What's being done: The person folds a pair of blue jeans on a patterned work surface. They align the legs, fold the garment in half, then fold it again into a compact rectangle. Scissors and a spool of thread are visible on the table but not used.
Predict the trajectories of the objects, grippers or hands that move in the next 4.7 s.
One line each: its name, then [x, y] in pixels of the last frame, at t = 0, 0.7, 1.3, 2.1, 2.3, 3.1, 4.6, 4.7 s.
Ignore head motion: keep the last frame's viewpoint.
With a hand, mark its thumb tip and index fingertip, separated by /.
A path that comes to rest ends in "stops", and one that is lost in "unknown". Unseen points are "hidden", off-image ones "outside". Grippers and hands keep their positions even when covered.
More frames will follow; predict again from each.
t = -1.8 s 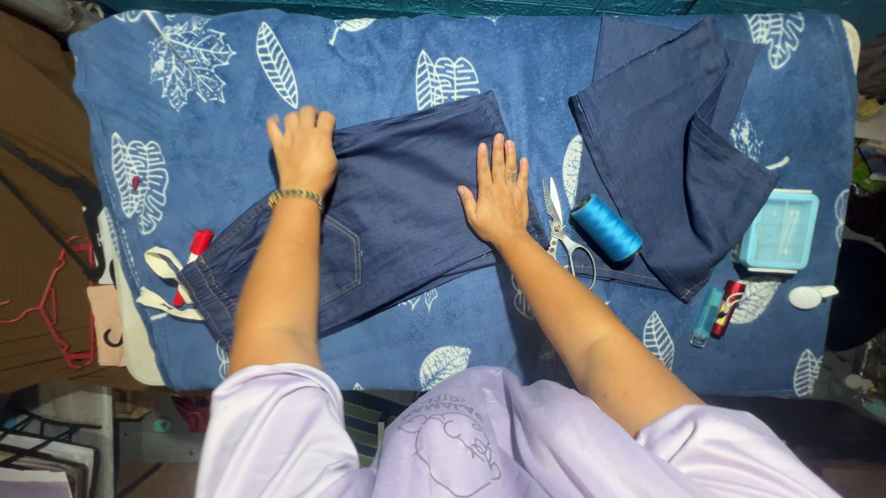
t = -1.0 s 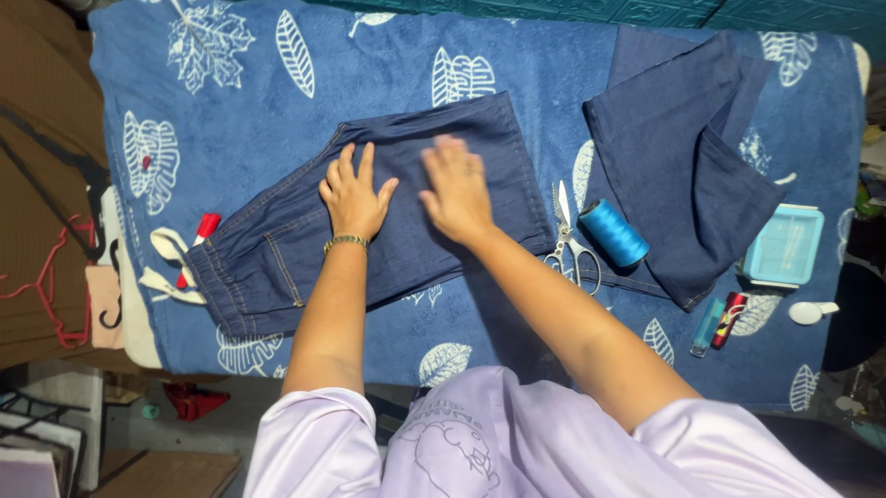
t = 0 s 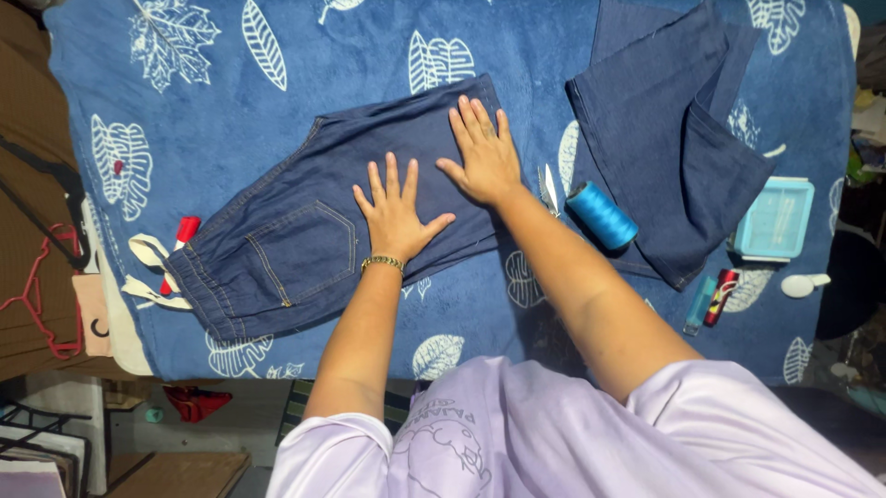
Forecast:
blue denim shorts with white drawstring: [349, 208] [380, 199] [391, 204] [386, 183] [384, 179] [396, 180] [330, 249] [330, 249]
left hand: [453, 220]/[411, 162] [529, 227]/[525, 175] [513, 227]/[514, 208] [480, 98]/[474, 81] [449, 62]/[443, 57] [536, 207]/[527, 155] [311, 267]/[272, 231] [256, 283]/[207, 254]
right hand: [440, 165]/[454, 114] [547, 181]/[550, 178] [556, 194]/[561, 196] [547, 197]/[556, 189] [551, 195]/[556, 184] [565, 176]/[566, 156] [349, 268]/[346, 221] [350, 270]/[348, 222]

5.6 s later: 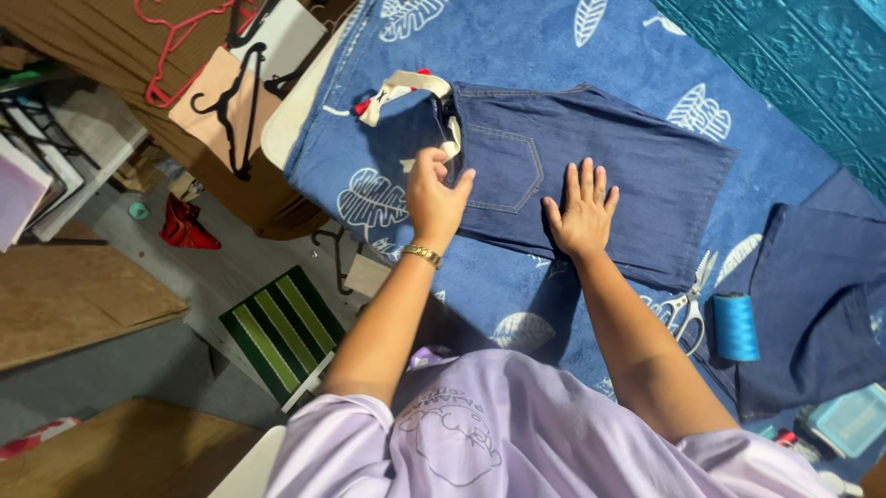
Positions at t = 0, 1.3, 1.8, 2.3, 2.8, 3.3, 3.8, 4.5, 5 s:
blue denim shorts with white drawstring: [561, 177] [535, 170] [535, 170] [535, 170] [535, 170] [551, 155] stops
left hand: [470, 173]/[441, 158] [492, 171]/[483, 136] [506, 177]/[496, 132] [509, 173]/[498, 128] [603, 211]/[614, 171] [675, 279]/[702, 237] [662, 270]/[683, 237] [677, 267]/[709, 234] [717, 225]/[724, 207]
right hand: [545, 199]/[573, 164] [526, 189]/[553, 155] [589, 168]/[621, 134] [616, 186]/[657, 161] [744, 268]/[733, 261] [700, 265]/[707, 256] [693, 268]/[700, 258] [700, 267]/[699, 259] [732, 248]/[747, 207]

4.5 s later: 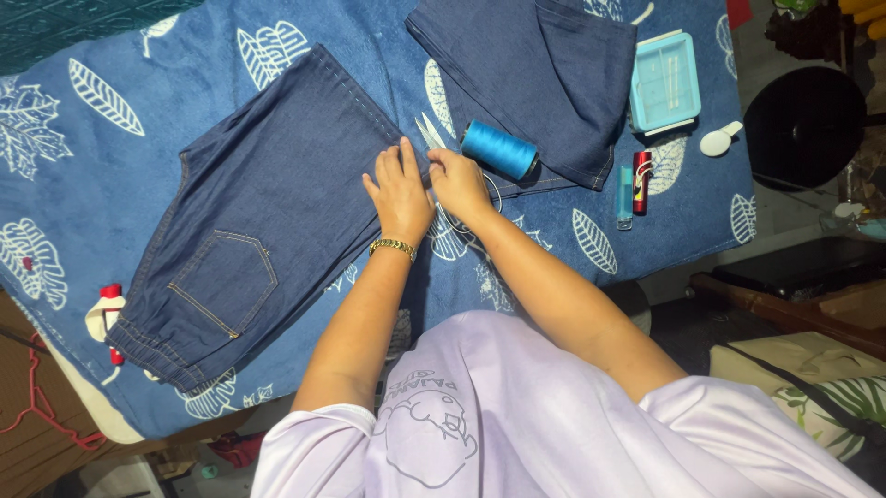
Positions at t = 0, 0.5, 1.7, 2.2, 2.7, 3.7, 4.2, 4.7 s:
blue denim shorts with white drawstring: [266, 219] [247, 241] [188, 321] [191, 336] [208, 336] [278, 325] [258, 330] [254, 336]
left hand: [422, 186]/[403, 141] [345, 189]/[334, 166] outside outside outside [123, 471]/[104, 477] [81, 486]/[66, 495] [76, 487]/[61, 497]
right hand: [435, 165]/[432, 155] [379, 185]/[335, 157] [173, 278]/[152, 261] [109, 282]/[86, 266] [196, 311]/[172, 297] [329, 293]/[296, 285] [324, 303]/[296, 290] [318, 328]/[288, 318]

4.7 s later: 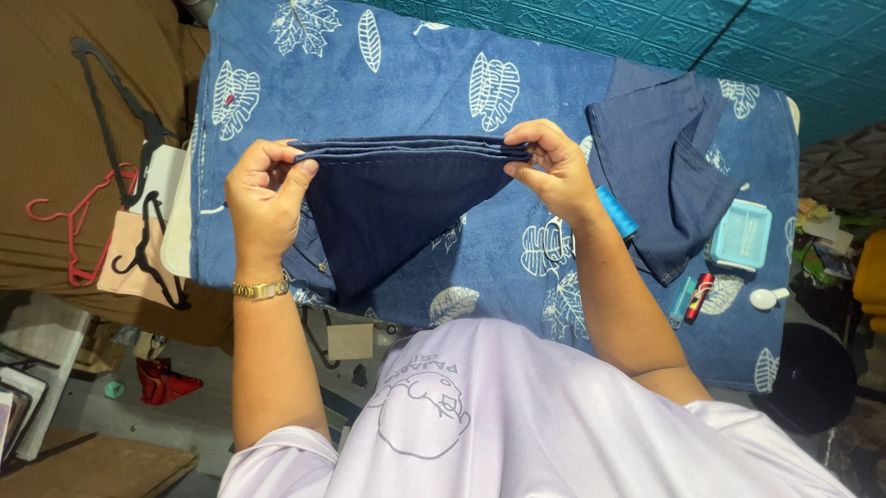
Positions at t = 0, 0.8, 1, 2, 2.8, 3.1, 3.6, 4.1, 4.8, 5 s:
blue denim shorts with white drawstring: [381, 208] [387, 173] [401, 176] [492, 128] [384, 194] [379, 199] [386, 190] [395, 186] [407, 189] [393, 176]
left hand: [313, 162]/[303, 160] [305, 124]/[267, 120] [350, 137]/[317, 126] [295, 196]/[301, 183] [366, 212]/[353, 183] [411, 235]/[386, 198] [489, 232]/[482, 191] [529, 248]/[518, 205] [495, 199]/[490, 184] [428, 196]/[424, 185]
right hand: [507, 171]/[509, 143] [570, 111]/[587, 86] [541, 128]/[546, 95] [647, 35]/[647, 29] [528, 156]/[529, 157] [510, 177]/[513, 175] [522, 188]/[524, 193] [525, 207]/[529, 205] [519, 182]/[501, 162] [507, 157]/[500, 142]

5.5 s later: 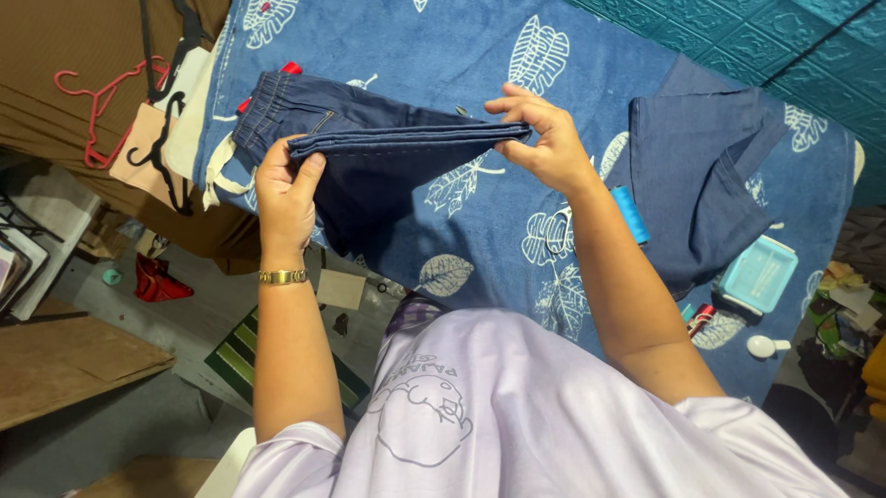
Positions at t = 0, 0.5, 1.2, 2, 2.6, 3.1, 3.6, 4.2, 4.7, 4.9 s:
blue denim shorts with white drawstring: [371, 163] [371, 170] [374, 165] [379, 168] [385, 164] [432, 152] [438, 172] [415, 176] [418, 181] [426, 78]
left hand: [321, 156]/[317, 142] [333, 153]/[328, 139] [337, 168]/[322, 147] [367, 201]/[344, 170] [367, 195]/[347, 190] [431, 188]/[426, 154] [398, 206]/[379, 197] [326, 155]/[317, 153] [361, 126]/[360, 124] [348, 48]/[348, 24]
right hand: [503, 150]/[506, 138] [507, 142]/[512, 132] [506, 124]/[508, 106] [513, 120]/[510, 101] [515, 123]/[512, 106] [610, 100]/[617, 79] [494, 42]/[490, 18] [476, 94]/[486, 77] [479, 138]/[479, 133] [516, 63]/[519, 41]

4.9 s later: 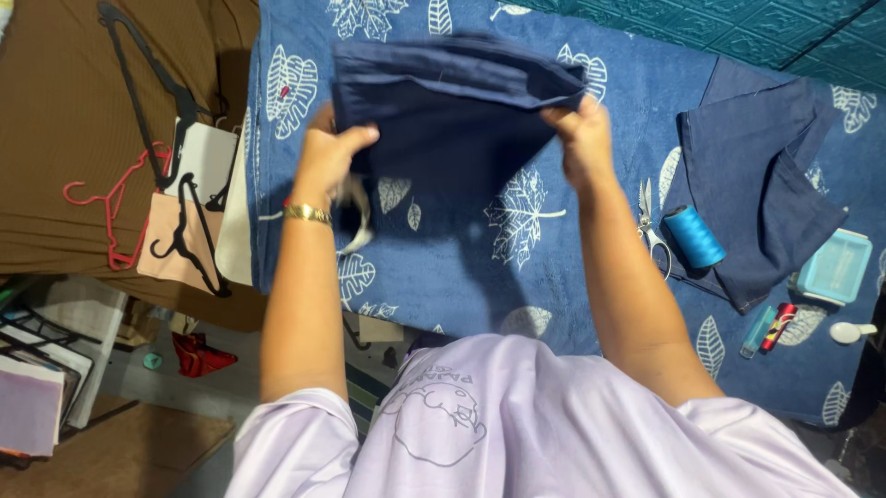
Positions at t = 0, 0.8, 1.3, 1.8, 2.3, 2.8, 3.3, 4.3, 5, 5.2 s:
blue denim shorts with white drawstring: [443, 125] [450, 75] stops
cut-off denim leg piece: [759, 187] [759, 187] [759, 187] [744, 160] [677, 205] [498, 227] [507, 239] [540, 182] [505, 221] [505, 221]
left hand: [374, 133]/[369, 106] [419, 175]/[414, 164] [616, 149]/[616, 135] [683, 199]/[680, 187] [571, 141]/[579, 144] [429, 219]/[420, 212] [481, 244]/[473, 209] [509, 184]/[494, 169] [496, 166]/[503, 174] [503, 179]/[508, 185]
right hand: [545, 113]/[546, 90] [562, 202]/[560, 188] [752, 198]/[760, 189] [776, 191]/[822, 171] [676, 171]/[675, 151] [505, 219]/[511, 193] [501, 185]/[511, 177] [571, 100]/[592, 77] [507, 171]/[502, 162] [513, 161]/[505, 154]

